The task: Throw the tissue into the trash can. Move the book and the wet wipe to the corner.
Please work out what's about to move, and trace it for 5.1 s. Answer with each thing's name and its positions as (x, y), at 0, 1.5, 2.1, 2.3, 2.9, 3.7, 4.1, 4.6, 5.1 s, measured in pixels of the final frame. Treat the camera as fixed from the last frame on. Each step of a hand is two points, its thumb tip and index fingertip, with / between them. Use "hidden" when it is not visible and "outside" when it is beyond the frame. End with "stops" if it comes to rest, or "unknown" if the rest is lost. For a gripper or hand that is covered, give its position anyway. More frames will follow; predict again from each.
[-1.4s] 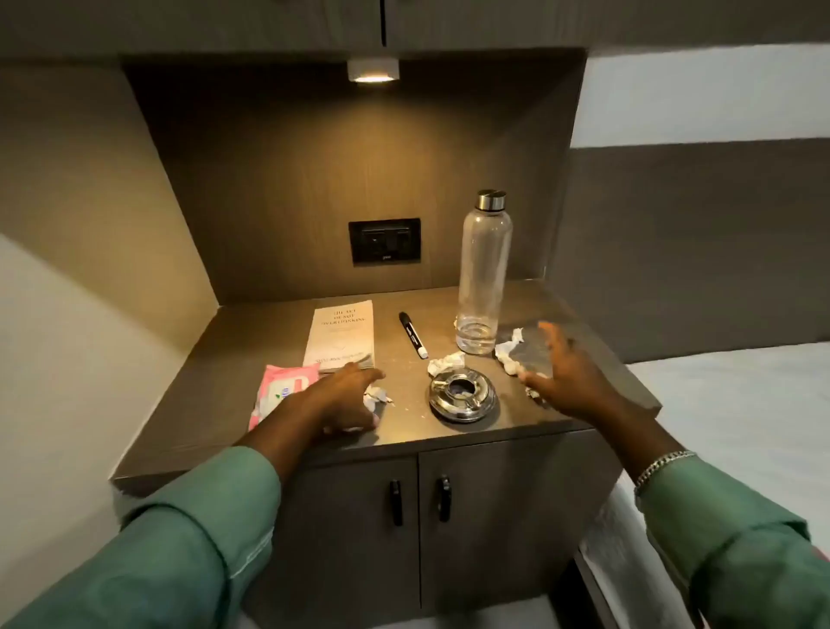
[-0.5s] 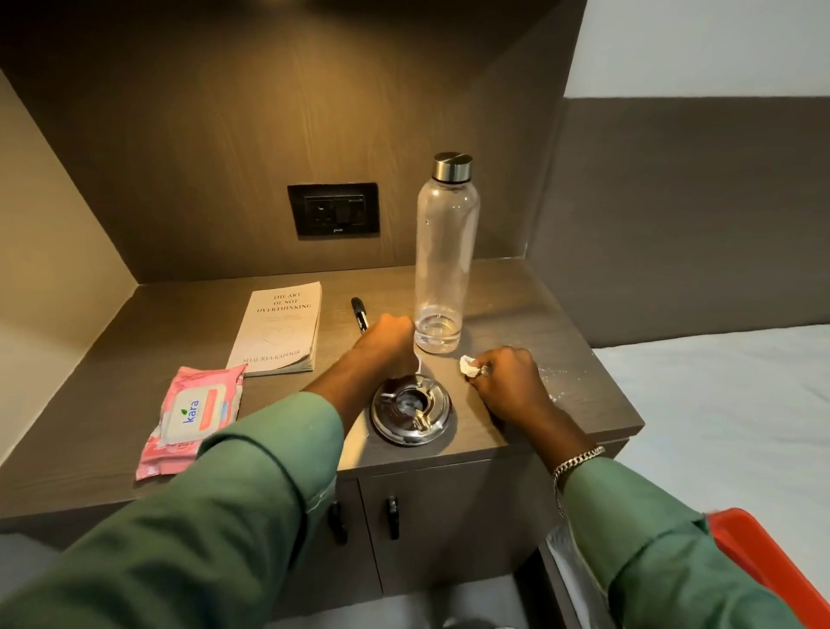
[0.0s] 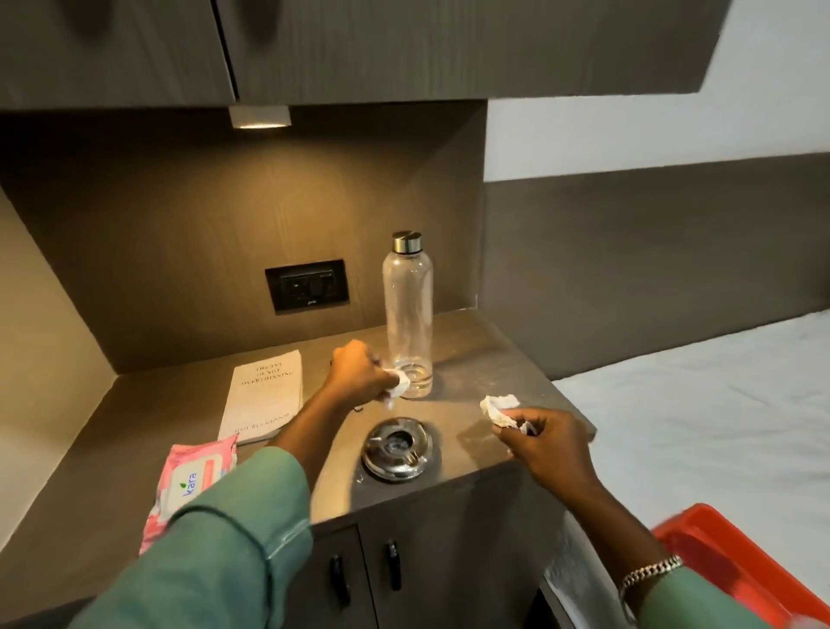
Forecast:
white paperback book: (262, 396) (262, 396) (258, 392) (254, 395) (143, 398) (116, 397) stops
pink wet wipes pack: (189, 486) (189, 486) (189, 486) (189, 486) (189, 486) (209, 485) (155, 398) (142, 369) (145, 371)
left hand: (394, 385)/(388, 384) (490, 578)/(483, 558) (231, 374)/(225, 384) (220, 380)/(219, 386) (99, 402)/(110, 408) (199, 477)/(186, 454) (111, 378)/(119, 368) (122, 399)/(114, 378) (304, 346)/(312, 351)
right hand: (494, 425)/(497, 416) (531, 579)/(520, 561) (276, 403)/(287, 396) (280, 401)/(291, 391) (188, 387)/(197, 388) (202, 455)/(205, 445) (188, 379)/(181, 380) (183, 358)/(192, 364) (345, 373)/(336, 378)

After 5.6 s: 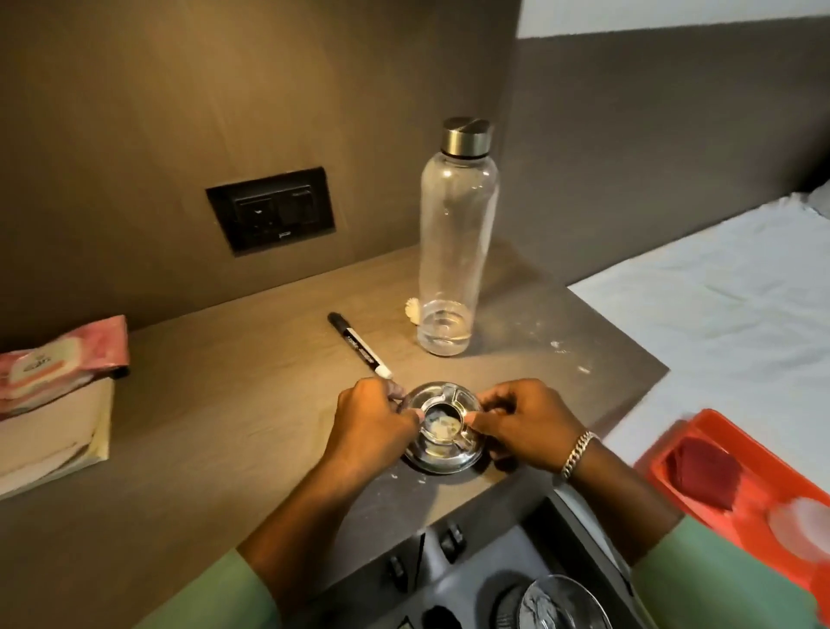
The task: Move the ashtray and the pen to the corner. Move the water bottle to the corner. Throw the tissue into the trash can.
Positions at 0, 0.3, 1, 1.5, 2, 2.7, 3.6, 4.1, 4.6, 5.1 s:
small white tissue wad: (412, 310) (412, 310) (412, 310) (412, 310) (412, 310) (412, 310) (412, 310) (420, 311) (442, 337) (627, 615)
round steel ashtray: (442, 427) (237, 417) (33, 422) (13, 429) outside (13, 447) stops
black and white marker pen: (361, 346) (361, 346) (361, 346) (244, 373) (116, 420) (117, 427) stops
clear water bottle with steel cap: (455, 240) (455, 240) (455, 240) (455, 240) (455, 240) (463, 246) (83, 257) (92, 254) stops
left hand: (422, 410)/(412, 395) (209, 420)/(198, 407) (39, 431)/(24, 421) (48, 437)/(35, 423) (14, 459)/(5, 433) (454, 325)/(434, 285) (117, 327)/(79, 311) (255, 354)/(260, 341) (405, 393)/(407, 374) (641, 621)/(635, 601)
right hand: (469, 418)/(473, 419) (276, 405)/(288, 403) (245, 360)/(247, 349) (220, 363)/(242, 362) (105, 395)/(125, 395) (452, 348)/(485, 289) (143, 335)/(152, 273) (353, 311)/(353, 297) (449, 346)/(447, 345) outside/(643, 622)

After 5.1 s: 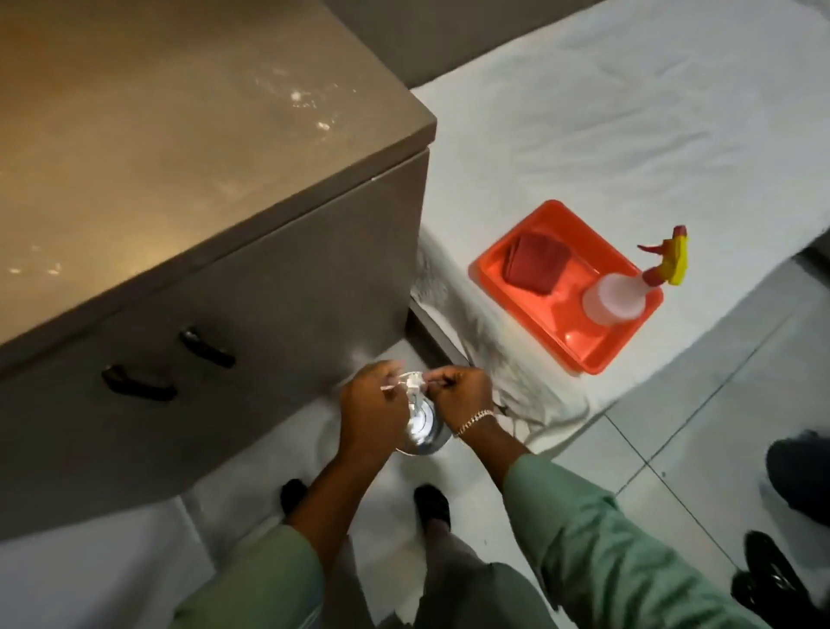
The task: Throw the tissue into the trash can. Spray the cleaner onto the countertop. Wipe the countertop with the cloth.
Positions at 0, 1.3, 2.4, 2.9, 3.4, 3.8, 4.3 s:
spray bottle with yellow trigger head: (630, 288) (593, 216) (661, 251) (647, 272) (664, 253) hidden hidden
folded red cloth: (536, 263) (536, 263) (536, 263) (538, 261) (570, 215) (307, 128) (168, 178)
left hand: (396, 382)/(401, 368) (442, 248)/(437, 213) (530, 247)/(534, 217) (537, 270)/(511, 249) (581, 215)/(571, 205) (296, 154)/(263, 104) outside
right hand: (431, 393)/(423, 386) (541, 206)/(532, 148) (660, 228)/(678, 186) (645, 262)/(661, 243) (603, 298)/(627, 291) (352, 136)/(357, 70) (106, 185)/(116, 157)

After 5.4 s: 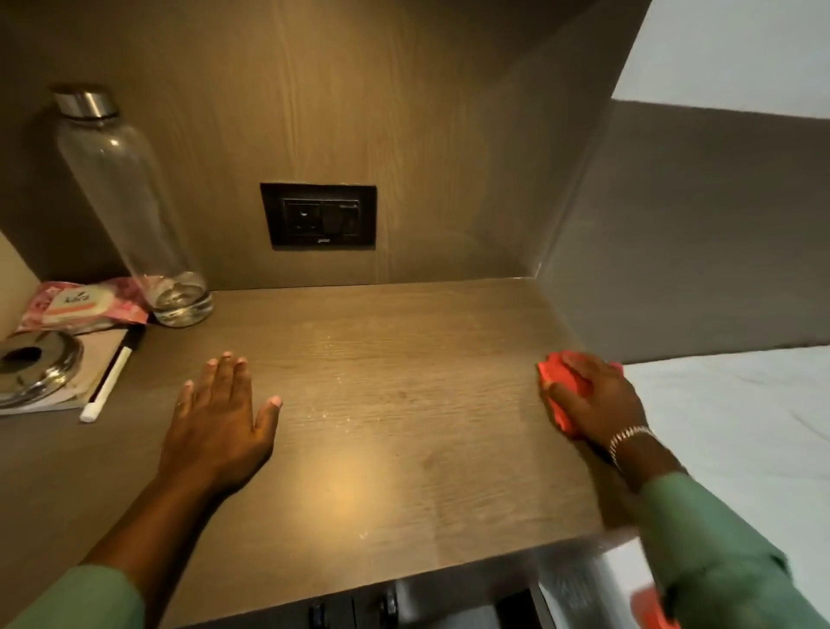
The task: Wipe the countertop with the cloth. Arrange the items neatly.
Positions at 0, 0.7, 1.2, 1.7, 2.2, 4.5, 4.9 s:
folded red cloth: (575, 389) (381, 324) (333, 343) (515, 403) (169, 559) outside hidden
left hand: (274, 396)/(240, 357) (275, 369)/(247, 330) (236, 398)/(215, 356) (122, 475)/(133, 419) outside/(26, 457) (692, 522)/(720, 512) (223, 334)/(230, 318)
right hand: (551, 386)/(564, 359) (358, 327)/(358, 312) (308, 348)/(312, 325) (480, 389)/(496, 380) (149, 561)/(181, 506) (719, 463)/(721, 452) (357, 322)/(357, 314)

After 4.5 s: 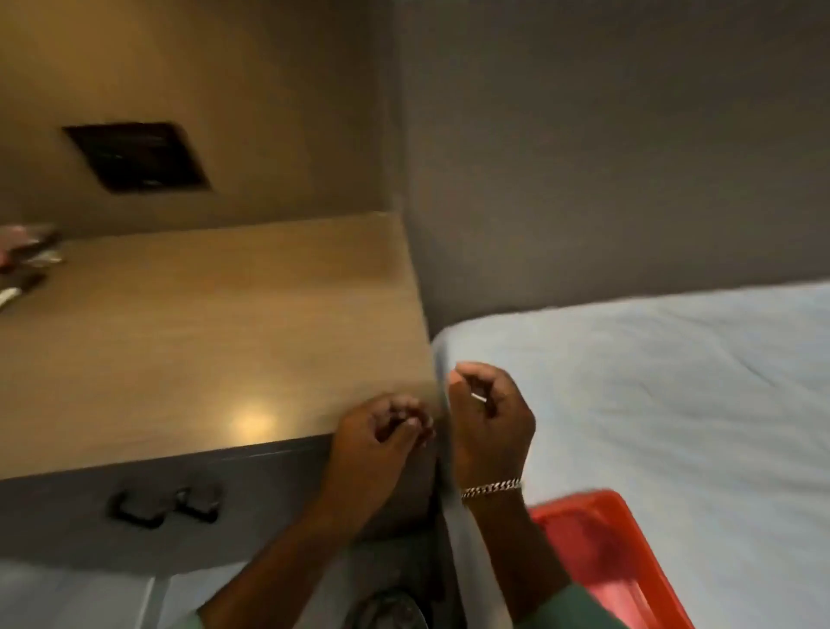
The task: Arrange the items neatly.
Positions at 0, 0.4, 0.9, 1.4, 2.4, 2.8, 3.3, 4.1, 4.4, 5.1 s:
round steel ashtray: outside outside outside outside outside outside outside (282, 235) (254, 232) (245, 235)
black and white marker pen: (16, 291) (16, 291) (16, 291) (16, 291) (16, 291) (16, 291) (16, 291) (16, 291) (16, 291) (13, 313)
clear water bottle with steel cap: (32, 243) (32, 243) outside (124, 132) (305, 155) stops
left hand: (418, 423)/(430, 412) outside outside (150, 140)/(141, 108) outside outside outside (292, 243)/(280, 228) (237, 214)/(231, 211) outside
right hand: (451, 370)/(453, 359) (105, 243)/(106, 236) outside/(5, 169) (149, 186)/(204, 150) (52, 256)/(38, 244) outside/(5, 287) (55, 269)/(57, 253) (282, 339)/(288, 320) (214, 329)/(208, 310) (20, 290)/(29, 286)

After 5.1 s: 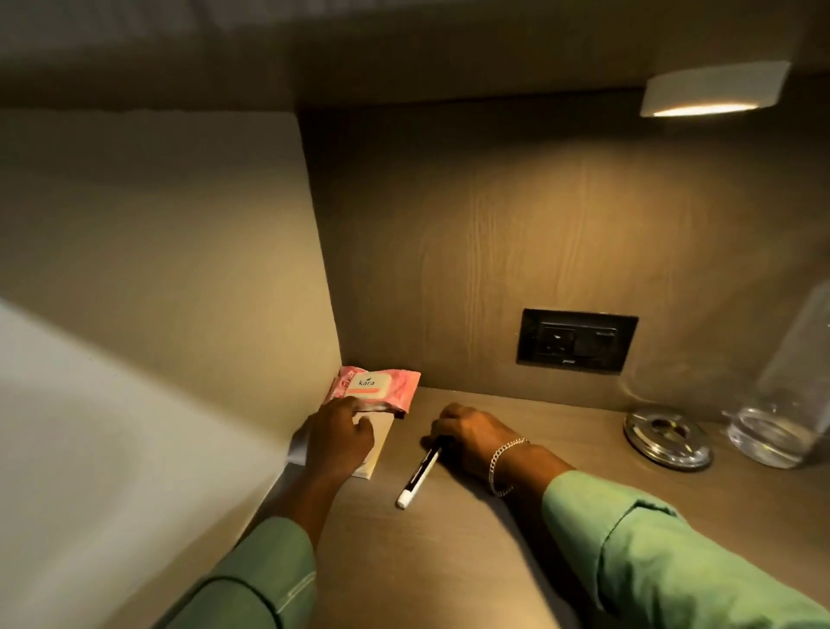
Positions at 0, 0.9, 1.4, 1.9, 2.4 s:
white paperback book: (363, 441) (363, 441) (353, 423) (478, 455) (493, 442)
pink wet wipes pack: (372, 386) (383, 388) (360, 374) (373, 423) (408, 405)
black and white marker pen: (420, 473) (571, 418) (578, 438) stops
left hand: (364, 417)/(362, 406) (397, 410)/(396, 370) (363, 380)/(361, 374) (351, 446)/(367, 436) (404, 434)/(411, 429)
right hand: (434, 450)/(434, 445) (559, 434)/(580, 428) (360, 467)/(360, 461) (514, 533)/(520, 530) (533, 512)/(528, 518)

